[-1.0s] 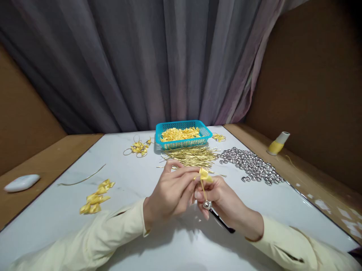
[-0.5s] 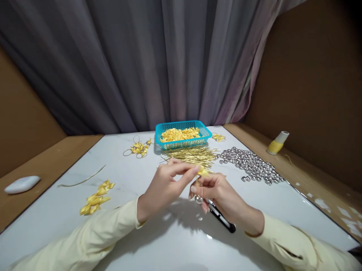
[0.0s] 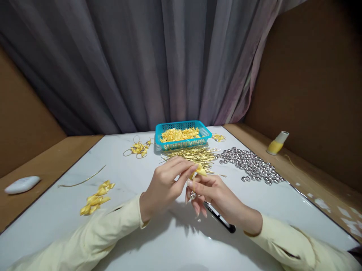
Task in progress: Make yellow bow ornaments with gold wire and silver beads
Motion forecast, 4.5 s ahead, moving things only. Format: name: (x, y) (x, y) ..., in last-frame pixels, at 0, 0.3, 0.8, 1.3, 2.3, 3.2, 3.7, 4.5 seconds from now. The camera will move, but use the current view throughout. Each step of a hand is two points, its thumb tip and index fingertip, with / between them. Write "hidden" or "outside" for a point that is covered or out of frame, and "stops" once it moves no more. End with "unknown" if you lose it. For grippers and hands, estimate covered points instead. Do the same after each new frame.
yellow ribbon bow: (200, 172) (201, 176) (202, 180) (197, 173) (199, 175) (203, 179) (188, 162) (192, 167)
silver bead: (193, 196) (199, 202) (199, 205) (189, 191) hidden (195, 198) (189, 167) (194, 169)
left hand: (195, 170)/(199, 174) (195, 174)/(199, 181) (193, 180)/(202, 182) (192, 171)/(196, 175) (194, 173)/(199, 176) (194, 182)/(206, 180) (188, 162)/(192, 164) (192, 161)/(192, 170)
right hand: (191, 183)/(189, 198) (189, 188)/(196, 204) (189, 193)/(198, 207) (189, 185)/(192, 198) (195, 181)/(195, 195) (192, 187)/(201, 203) (188, 191)/(196, 204) (196, 184)/(203, 194)

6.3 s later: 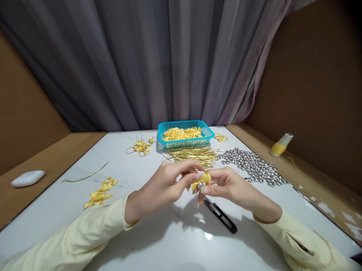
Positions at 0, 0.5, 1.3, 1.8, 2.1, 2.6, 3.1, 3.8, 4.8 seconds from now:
yellow ribbon bow: (202, 181) (205, 183) (199, 171) (178, 170) (175, 181) (173, 183) (170, 184) stops
gold wire strand: hidden hidden hidden hidden hidden hidden hidden (201, 168) (175, 190)
left hand: (199, 173)/(206, 174) (205, 180)/(201, 190) (206, 175)/(212, 175) (177, 168)/(183, 173) (173, 180)/(178, 182) (170, 180)/(175, 178) (162, 173)/(167, 172) (170, 249)/(149, 254) (176, 192)/(190, 205)
right hand: (202, 191)/(195, 193) (202, 194)/(205, 200) (203, 177)/(202, 185) (201, 193)/(202, 190) (199, 204)/(201, 204) (200, 169)/(200, 166) (200, 163)/(200, 167) (196, 160)/(195, 162) (189, 182)/(185, 185)

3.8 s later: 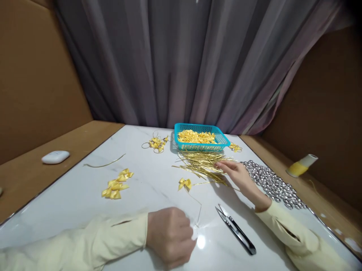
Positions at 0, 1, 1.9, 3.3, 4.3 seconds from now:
gold wire strand: (222, 173) (200, 190) (208, 198) (208, 195) hidden
left hand: (196, 249)/(175, 250) (203, 193)/(215, 208) (203, 192)/(209, 202) (195, 191)/(204, 192) (204, 203)/(212, 217)
right hand: (219, 164)/(215, 166) (215, 185)/(210, 187) (213, 200)/(211, 199) (213, 195)/(215, 198) (210, 206)/(201, 202)

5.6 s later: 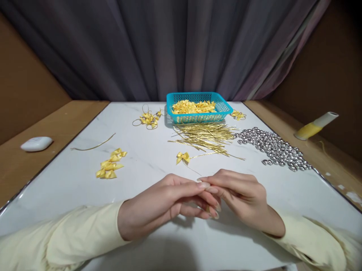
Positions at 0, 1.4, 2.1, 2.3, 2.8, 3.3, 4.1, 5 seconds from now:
gold wire strand: hidden (203, 165) (203, 164) (203, 164) (201, 172) (201, 174) (201, 197) (199, 197)
left hand: (207, 186)/(219, 206) (178, 165)/(192, 155) (191, 164)/(196, 159) (188, 160)/(195, 159) (194, 169)/(196, 178) (194, 175)/(196, 182) (198, 195)/(199, 202) (199, 196)/(199, 207)
right hand: (215, 190)/(202, 183) (204, 166)/(204, 165) (206, 163)/(205, 170) (205, 166)/(205, 171) (211, 173)/(215, 175) (209, 177)/(209, 179) (208, 200)/(204, 199) (204, 201)/(203, 205)

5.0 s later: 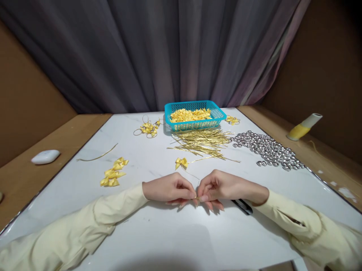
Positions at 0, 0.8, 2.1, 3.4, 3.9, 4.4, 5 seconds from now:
gold wire strand: (197, 199) (198, 196) (197, 194) (194, 187) (195, 188) (194, 182) (196, 183)
left hand: (197, 197)/(197, 208) (198, 197)/(198, 206) (197, 193)/(197, 204) (193, 179)/(198, 186) (193, 179)/(198, 186) (182, 158)/(183, 160) (184, 164)/(182, 167)
right hand: (202, 201)/(201, 206) (201, 198)/(202, 203) (200, 196)/(201, 199) (207, 183)/(197, 183) (208, 184)/(199, 185) (208, 180)/(197, 181) (202, 178)/(198, 185)

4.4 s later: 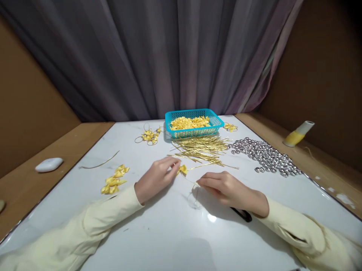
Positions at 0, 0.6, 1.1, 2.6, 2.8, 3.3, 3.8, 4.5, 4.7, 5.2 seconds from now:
yellow ribbon bow: (182, 170) (185, 173) (197, 184) (199, 182) (199, 181) (201, 183) (203, 184) (200, 187) stops
gold wire strand: (195, 189) (196, 190) (201, 197) (206, 194) (207, 193) (209, 194) (210, 192) (210, 196) stops
left hand: (183, 165)/(184, 167) (184, 171)/(182, 174) (195, 185)/(199, 188) (200, 184)/(198, 191) (201, 184)/(195, 195) (201, 186)/(202, 192) (207, 185)/(208, 196) (199, 189)/(205, 196) (199, 190)/(205, 197) (205, 190)/(201, 198)
right hand: (207, 186)/(197, 188) (201, 185)/(198, 192) (203, 185)/(195, 191) (210, 181)/(205, 189) (210, 181)/(205, 188) (211, 181)/(207, 189) (215, 180)/(208, 188) (213, 184)/(208, 194) stops

